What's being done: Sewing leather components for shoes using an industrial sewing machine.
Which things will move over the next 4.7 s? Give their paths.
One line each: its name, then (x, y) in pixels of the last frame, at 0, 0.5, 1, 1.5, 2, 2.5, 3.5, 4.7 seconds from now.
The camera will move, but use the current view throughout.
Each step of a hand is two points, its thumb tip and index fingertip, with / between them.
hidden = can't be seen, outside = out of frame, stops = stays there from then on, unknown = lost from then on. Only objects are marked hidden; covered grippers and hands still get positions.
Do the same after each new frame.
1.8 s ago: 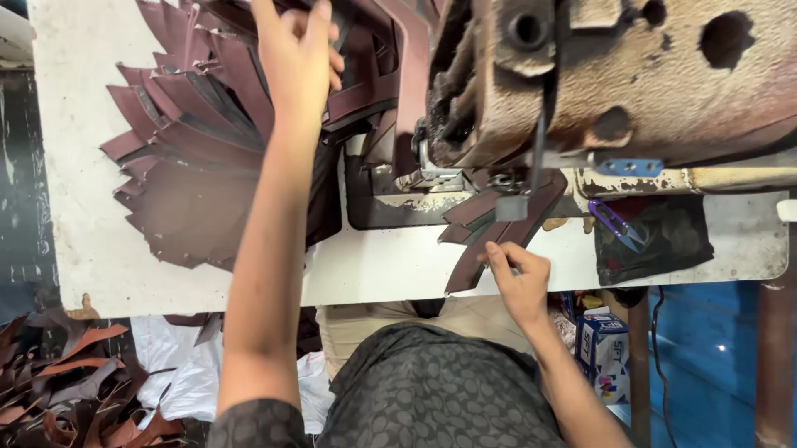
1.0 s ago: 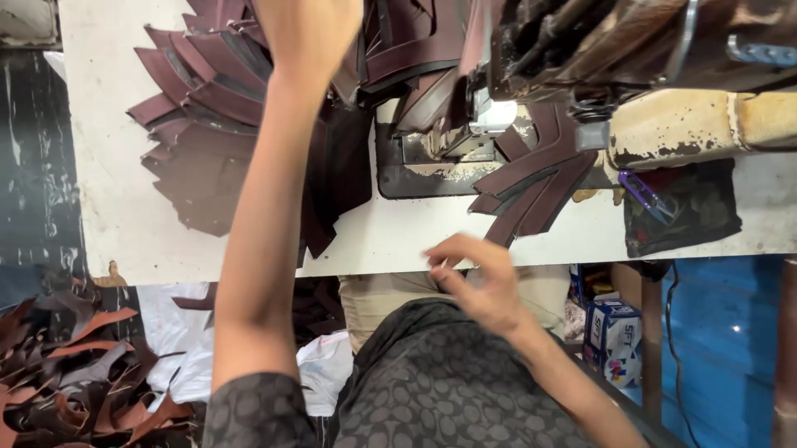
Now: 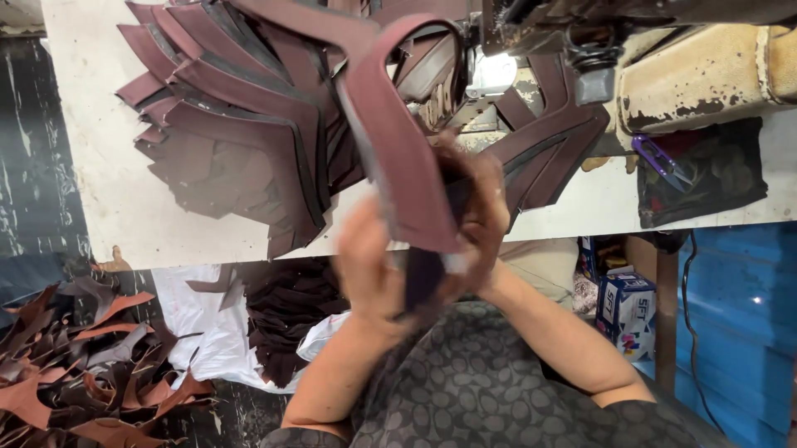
stitched maroon leather strip: (408, 187) (480, 268) (505, 273) (442, 261) (442, 265) (440, 247) (429, 260) (533, 227)
left hand: (468, 244)/(431, 228) (419, 233)/(412, 225) (424, 231)/(415, 222) (427, 262)/(422, 237) (424, 257)/(420, 231) (424, 249)/(423, 224) (412, 260)/(411, 227) (446, 204)/(441, 175)
right hand: (459, 201)/(458, 154) (492, 278)/(506, 279) (514, 256)/(524, 265) (551, 246)/(554, 244) (548, 239)/(551, 240) (519, 235)/(519, 234) (548, 261)/(548, 263) (548, 212)/(516, 209)

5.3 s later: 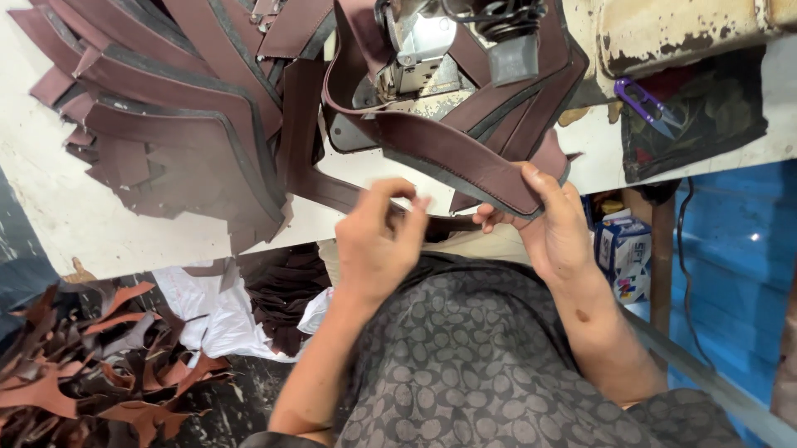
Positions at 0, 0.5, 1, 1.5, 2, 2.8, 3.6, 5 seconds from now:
angled maroon leather strip: (498, 95) (527, 78) (542, 70) (519, 51) (405, 140) (387, 88) outside (360, 27)
left hand: (411, 196)/(393, 177) (223, 202)/(246, 169) (301, 150)/(293, 115) (415, 175)/(420, 147) (386, 128)/(363, 75) (381, 116)/(361, 55) (351, 16)/(359, 1) (365, 95)/(333, 32)
right hand: (533, 170)/(492, 174) (555, 264)/(499, 288) (548, 30)/outside (543, 15)/outside (443, 119)/(446, 78) (409, 76)/(411, 56) (412, 67)/(408, 49) (526, 53)/(526, 51)

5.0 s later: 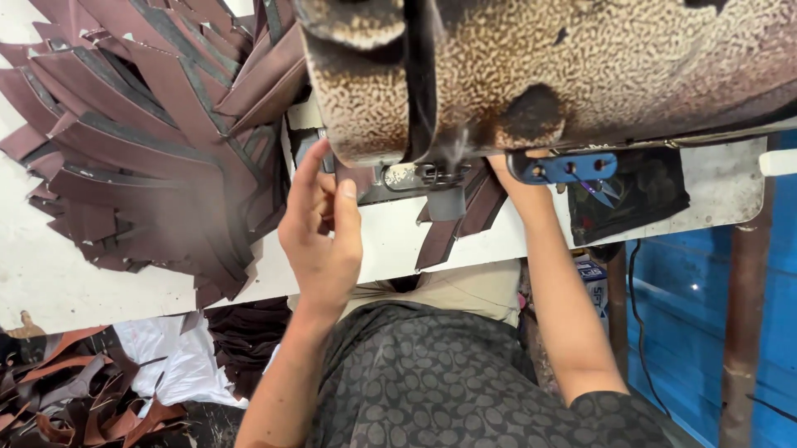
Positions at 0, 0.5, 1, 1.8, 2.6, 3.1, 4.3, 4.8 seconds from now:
angled maroon leather strip: (346, 156) (337, 65) (337, 65) hidden hidden hidden hidden hidden
angled maroon leather strip: hidden (397, 222) (385, 238) (342, 163) (349, 135) (345, 89) (323, 10) (323, 10)
large pile of maroon leather pieces: (149, 199) (149, 199) (149, 199) (149, 199) (149, 199) (149, 199) (149, 199) (103, 211)
left hand: (350, 188)/(323, 139) (379, 215)/(359, 181) (359, 179)/(348, 135) (346, 164)/(341, 121) (370, 160)/(362, 133) (373, 226)/(340, 178) (256, 231)/(218, 208) (140, 282)/(91, 264)
right hand: (493, 129)/(493, 127) (412, 250)/(431, 214) (391, 171)/(391, 159) (389, 169)/(391, 154) (392, 173)/(397, 150) (392, 173)/(393, 164) (436, 120)/(443, 96) (417, 53)/(427, 57)

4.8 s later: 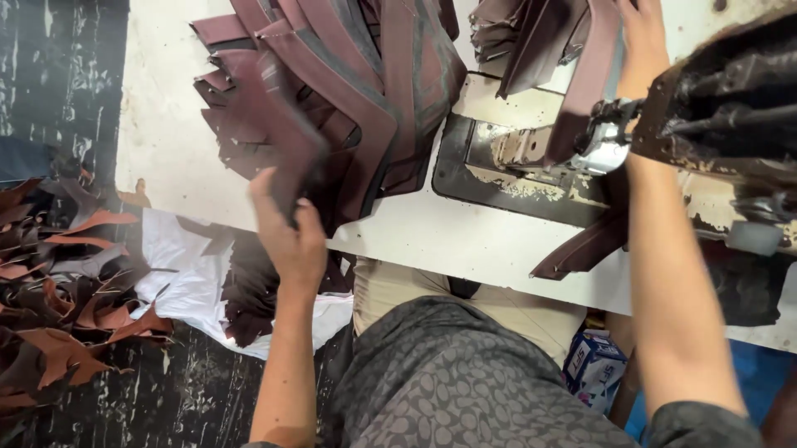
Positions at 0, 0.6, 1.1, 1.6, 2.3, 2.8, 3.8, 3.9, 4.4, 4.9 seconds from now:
small stack of maroon leather pieces: (367, 118) (383, 123) (410, 149) (447, 210) (630, 231) stops
thick stack of maroon leather pieces: hidden hidden hidden (394, 27) (394, 27) (394, 27) (373, 79) (372, 93) (383, 137) (426, 192)
large pile of maroon leather pieces: (286, 124) (299, 117) (299, 117) (299, 117) (299, 117) (334, 120) (335, 147) (326, 146) (323, 152) (327, 125)
left hand: (306, 200)/(278, 167) (375, 166)/(327, 105) (380, 229)/(381, 146) (401, 280)/(425, 227) (637, 304)/(639, 242) (342, 84)/(265, 22) (276, 79)/(264, 62) (296, 85)/(294, 57) (299, 213)/(296, 133) (293, 192)/(262, 122)
right hand: (603, 107)/(607, 114) (419, 109)/(460, 60) (433, 191)/(434, 178) (477, 242)/(478, 207) (655, 217)/(708, 187) (536, 245)/(536, 234) (391, 51)/(449, 4) (383, 69)/(433, 23) (365, 149)/(440, 85) (429, 185)/(479, 109)

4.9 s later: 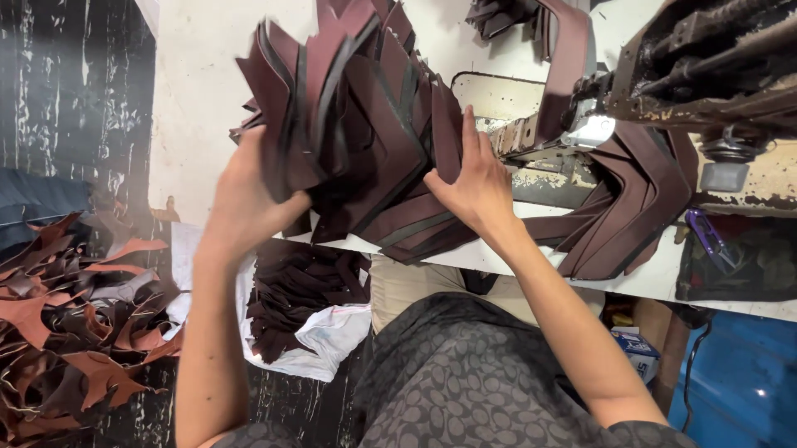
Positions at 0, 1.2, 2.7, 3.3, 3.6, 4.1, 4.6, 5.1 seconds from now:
thick stack of maroon leather pieces: (430, 187) (462, 217) (665, 222) (698, 221) stops
large pile of maroon leather pieces: (330, 131) (357, 121) (380, 121) stops
angled maroon leather strip: hidden hidden hidden (652, 221) (647, 209) (656, 202) (651, 164) (655, 115)
left hand: (302, 194)/(269, 131) (299, 121)/(297, 44) (628, 283)/(668, 219) (567, 214)/(551, 165) (570, 181)/(578, 141) (571, 164)/(583, 121) (555, 189)/(569, 146) (574, 130)/(581, 109)
right hand: (432, 179)/(474, 102) (458, 205)/(501, 121) (682, 167)/(714, 152) (583, 238)/(602, 210) (587, 175)/(586, 157) (589, 170)/(591, 161) (596, 171)/(595, 157) (604, 168)/(598, 164)

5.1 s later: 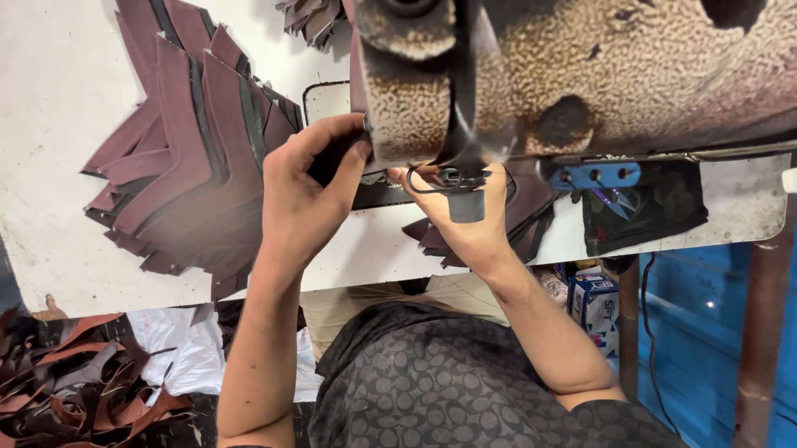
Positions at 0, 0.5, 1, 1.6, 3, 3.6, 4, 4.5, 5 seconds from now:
angled maroon leather strip: (349, 149) (349, 149) (343, 126) (349, 95) (300, 93) (300, 93) (300, 93) hidden hidden
angled maroon leather strip: hidden hidden hidden hidden (389, 234) (367, 191) (346, 149) (349, 130) (354, 119)
left hand: (360, 147)/(360, 123) (364, 157)/(363, 138) (370, 182)/(353, 140) (365, 199)/(340, 151) (368, 178)/(353, 135) (364, 198)/(354, 154) (355, 141)/(360, 121) (362, 154)/(365, 133) (367, 166)/(356, 127)
right hand: (405, 178)/(403, 172) (400, 174)/(397, 163) (397, 182)/(397, 171) (477, 170)/(492, 149) (395, 182)/(394, 167) (401, 178)/(397, 160) (400, 174)/(398, 171) stops

